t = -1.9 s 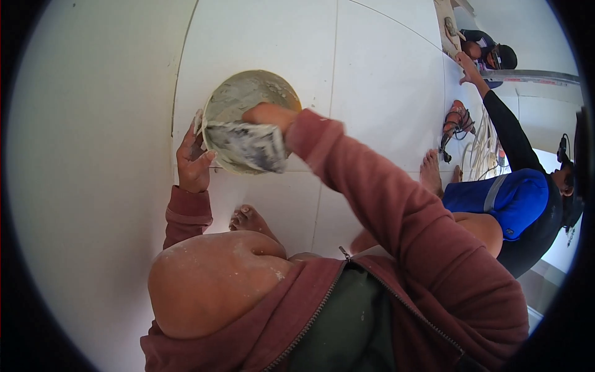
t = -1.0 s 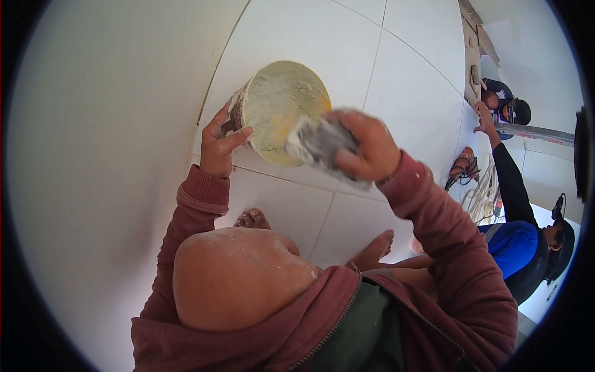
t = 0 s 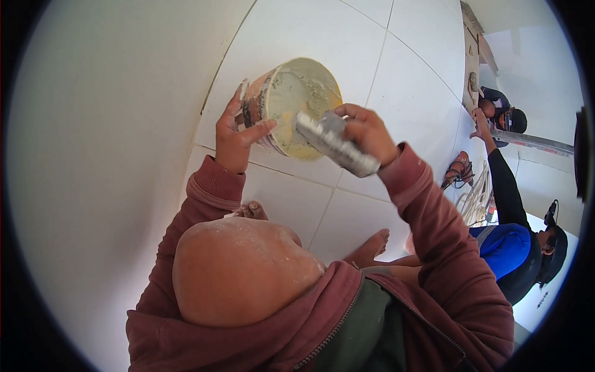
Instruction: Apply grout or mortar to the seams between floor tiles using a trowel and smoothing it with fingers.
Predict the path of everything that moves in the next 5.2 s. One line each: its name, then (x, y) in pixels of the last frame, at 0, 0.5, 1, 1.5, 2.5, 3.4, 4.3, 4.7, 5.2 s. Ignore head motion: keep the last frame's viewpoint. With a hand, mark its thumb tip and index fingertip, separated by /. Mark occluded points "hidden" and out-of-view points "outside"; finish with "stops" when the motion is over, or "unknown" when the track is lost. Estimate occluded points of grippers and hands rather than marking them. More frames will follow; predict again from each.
yellow grout bucket: (290, 107) (292, 101) (293, 102) (294, 103) (292, 100) (275, 86) stops
black rectangular grout trowel: (335, 142) (344, 173) (341, 182) (334, 181) (365, 170) (299, 187) (265, 195) (253, 177) (235, 172)
left hand: (274, 125)/(252, 84) (267, 114)/(248, 84) (267, 112)/(241, 81) (273, 115)/(242, 83) (265, 114)/(231, 71) (251, 100)/(224, 61) (253, 106)/(223, 69) unknown
right hand: (346, 136)/(330, 122) (355, 182)/(348, 152) (357, 185)/(351, 155) (359, 182)/(346, 154) (380, 162)/(350, 151) (309, 194)/(307, 175) (279, 195)/(273, 177) (266, 182)/(262, 164) (249, 180)/(247, 163)

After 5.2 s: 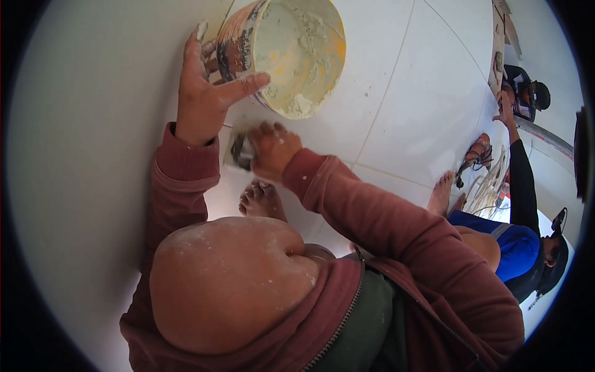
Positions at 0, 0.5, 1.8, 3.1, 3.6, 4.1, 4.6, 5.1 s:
yellow grout bucket: (285, 56) (284, 56) (284, 62) (287, 70) (292, 60) (301, 44) stops
black rectangular grout trowel: (243, 150) (223, 150) (215, 151) (206, 137) (285, 148) (402, 182) (434, 189) (433, 189)
left hand: (266, 79)/(222, 30) (256, 75)/(207, 24) (255, 77)/(207, 31) (249, 70)/(209, 32) (242, 56)/(204, 28) (245, 101)/(223, 78) (215, 141)/(191, 117) (258, 158)/(235, 130)
right hand: (258, 158)/(255, 139) (238, 159)/(237, 140) (209, 147)/(215, 131) (217, 143)/(211, 127) (289, 154)/(282, 148) (406, 180)/(405, 172) (439, 191)/(435, 177) (441, 190)/(436, 178)

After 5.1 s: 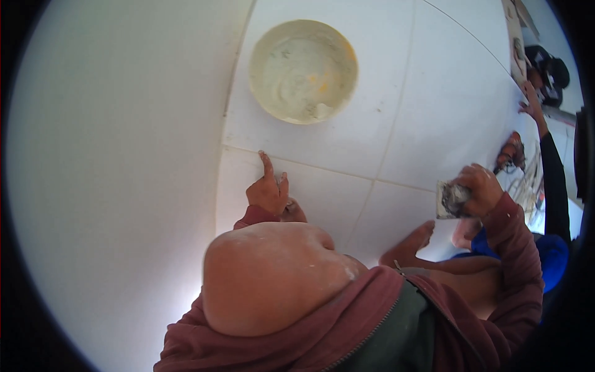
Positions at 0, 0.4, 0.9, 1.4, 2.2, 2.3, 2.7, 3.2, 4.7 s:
yellow grout bucket: (304, 72) (304, 72) (304, 72) (304, 72) (304, 72) (304, 72) (304, 72) (304, 72) (359, 84)
black rectangular grout trowel: (454, 199) (453, 200) (453, 202) (425, 209) (289, 185) (285, 177) (290, 195) (338, 202) (369, 108)
left hand: (285, 177)/(264, 153) (337, 198)/(333, 169) (355, 216)/(371, 192) (286, 179)/(280, 150) (243, 170)/(237, 156) (241, 166)/(237, 151) (245, 167)/(241, 151) (241, 114)/(234, 94) (318, 107)/(315, 84)
right hand: (462, 200)/(456, 187) (464, 201)/(457, 188) (459, 202)/(458, 186) (435, 209)/(428, 196) (305, 191)/(293, 168) (303, 187)/(292, 164) (304, 198)/(292, 178) (355, 204)/(327, 190) (378, 99)/(358, 88)

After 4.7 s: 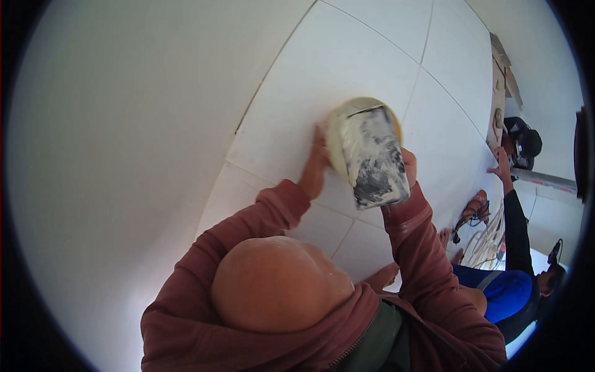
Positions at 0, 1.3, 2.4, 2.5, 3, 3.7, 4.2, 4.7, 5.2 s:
yellow grout bucket: (363, 135) (396, 145) stops
black rectangular grout trowel: (374, 156) (363, 177) (363, 180) (362, 180) (365, 177) (364, 177) (366, 178) (362, 178) (369, 174)
left hand: (326, 147)/(325, 126) (314, 182)/(329, 153) (266, 110)/(258, 113) (270, 100)/(271, 103) (274, 151)/(238, 145) (264, 151)/(233, 156) (284, 102)/(285, 104) (325, 194)/(332, 156) (295, 197)/(304, 171)
right hand: (383, 150)/(368, 139) (378, 167)/(358, 161) (375, 177)/(359, 169) (376, 177)/(359, 169) (380, 173)/(361, 165) (382, 172)/(362, 163) (384, 172)/(364, 163) (378, 170)/(358, 163) (388, 165)/(365, 156)

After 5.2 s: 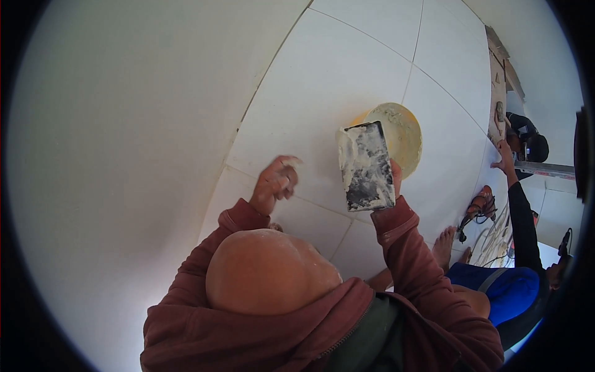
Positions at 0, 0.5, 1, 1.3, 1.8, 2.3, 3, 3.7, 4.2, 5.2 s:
black rectangular grout trowel: (366, 166) (364, 168) (360, 169) (360, 170) stops
left hand: (291, 189)/(300, 164) (237, 162)/(233, 130) (240, 149)/(237, 116) (234, 162)/(230, 129) (245, 150)/(238, 118) (252, 171)/(247, 147) (249, 154)/(246, 120) (244, 167)/(236, 137) (246, 153)/(242, 121) (245, 200)/(235, 164)
right hand: (385, 156)/(361, 148) (382, 161)/(362, 153) (377, 162)/(358, 156) (374, 167)/(362, 162) (368, 171)/(363, 170) (372, 166)/(358, 159) (371, 163)/(351, 157) (372, 169)/(358, 163) (375, 164)/(354, 156) (370, 172)/(357, 166)

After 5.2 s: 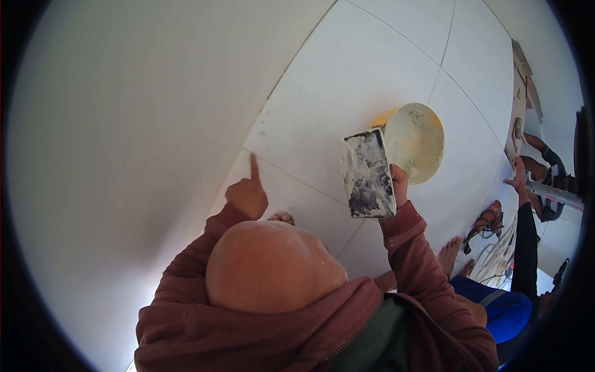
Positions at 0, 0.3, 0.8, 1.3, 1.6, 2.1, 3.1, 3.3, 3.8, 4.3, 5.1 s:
left hand: (255, 191)/(247, 155) (259, 167)/(251, 135) (326, 202)/(347, 162) (302, 186)/(319, 153) (318, 195)/(336, 158) (265, 143)/(259, 110) (254, 147)/(248, 114) (250, 166)/(245, 132) (257, 143)/(256, 112) (254, 144)/(251, 110) (261, 158)/(258, 139)
right hand: (381, 174)/(368, 167) (381, 172)/(368, 164) (374, 161)/(351, 157) (380, 156)/(353, 151) (380, 161)/(359, 151) (383, 163)/(362, 154) (386, 159)/(364, 151) (384, 158)/(362, 150) (386, 158)/(364, 149) (385, 158)/(364, 151) (381, 157)/(360, 150)

